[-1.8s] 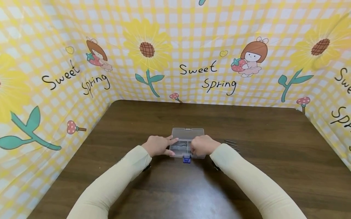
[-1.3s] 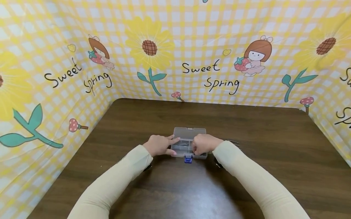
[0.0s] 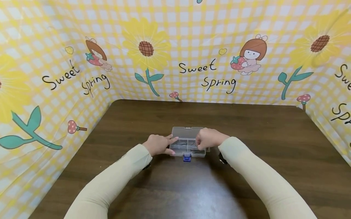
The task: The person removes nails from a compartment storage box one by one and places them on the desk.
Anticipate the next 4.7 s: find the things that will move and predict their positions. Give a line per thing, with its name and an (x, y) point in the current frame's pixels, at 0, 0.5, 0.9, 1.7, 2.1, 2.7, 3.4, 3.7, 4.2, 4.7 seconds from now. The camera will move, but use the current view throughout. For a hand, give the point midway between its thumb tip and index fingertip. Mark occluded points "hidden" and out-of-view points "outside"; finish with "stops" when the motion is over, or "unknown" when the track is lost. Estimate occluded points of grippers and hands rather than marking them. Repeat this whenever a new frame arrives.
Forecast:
metal nail: (195, 146) (211, 148) (224, 150) (233, 153) (234, 152) (233, 152) (235, 151) hidden hidden hidden
right hand: (195, 146) (210, 147) (224, 150) (230, 154) (232, 154) (231, 153) (223, 148) (211, 144) (197, 144) (190, 149)

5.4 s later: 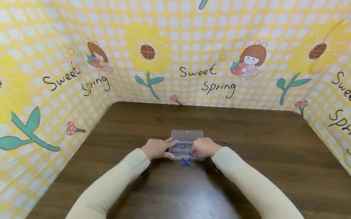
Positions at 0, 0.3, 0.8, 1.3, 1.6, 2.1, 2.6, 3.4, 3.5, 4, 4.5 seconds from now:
metal nail: hidden hidden hidden hidden hidden hidden hidden (208, 150) (211, 150) (222, 152) (233, 157)
right hand: (188, 155) (188, 155) (189, 154) (195, 150) (195, 151) (196, 149) (197, 149) (210, 148) (214, 148) (224, 150) (234, 155)

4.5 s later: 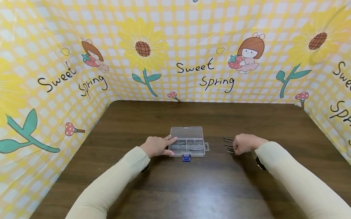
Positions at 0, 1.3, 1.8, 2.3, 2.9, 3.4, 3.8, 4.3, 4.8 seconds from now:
right hand: (233, 150) (233, 153) (225, 149) (217, 147) (210, 146) (199, 146) (192, 147) (186, 150) (186, 151)

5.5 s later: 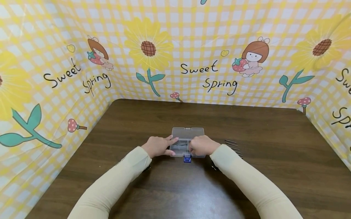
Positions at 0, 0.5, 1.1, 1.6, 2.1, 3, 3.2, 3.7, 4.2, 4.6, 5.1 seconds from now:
metal nail: hidden hidden hidden hidden hidden (203, 150) (206, 151) (212, 152) (218, 154) (225, 158) (232, 160)
right hand: (188, 151) (188, 151) (187, 150) (190, 149) (195, 149) (201, 150) (204, 151) (210, 152) (215, 154) (220, 158) (227, 160)

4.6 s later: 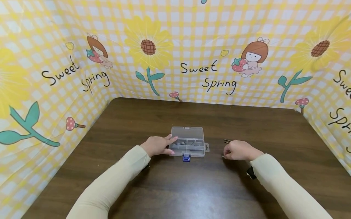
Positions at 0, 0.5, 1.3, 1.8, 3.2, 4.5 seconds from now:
metal nail: (224, 157) (231, 159) (234, 159) stops
right hand: (219, 157) (226, 159) (229, 159) (231, 158) (226, 157) (213, 148)

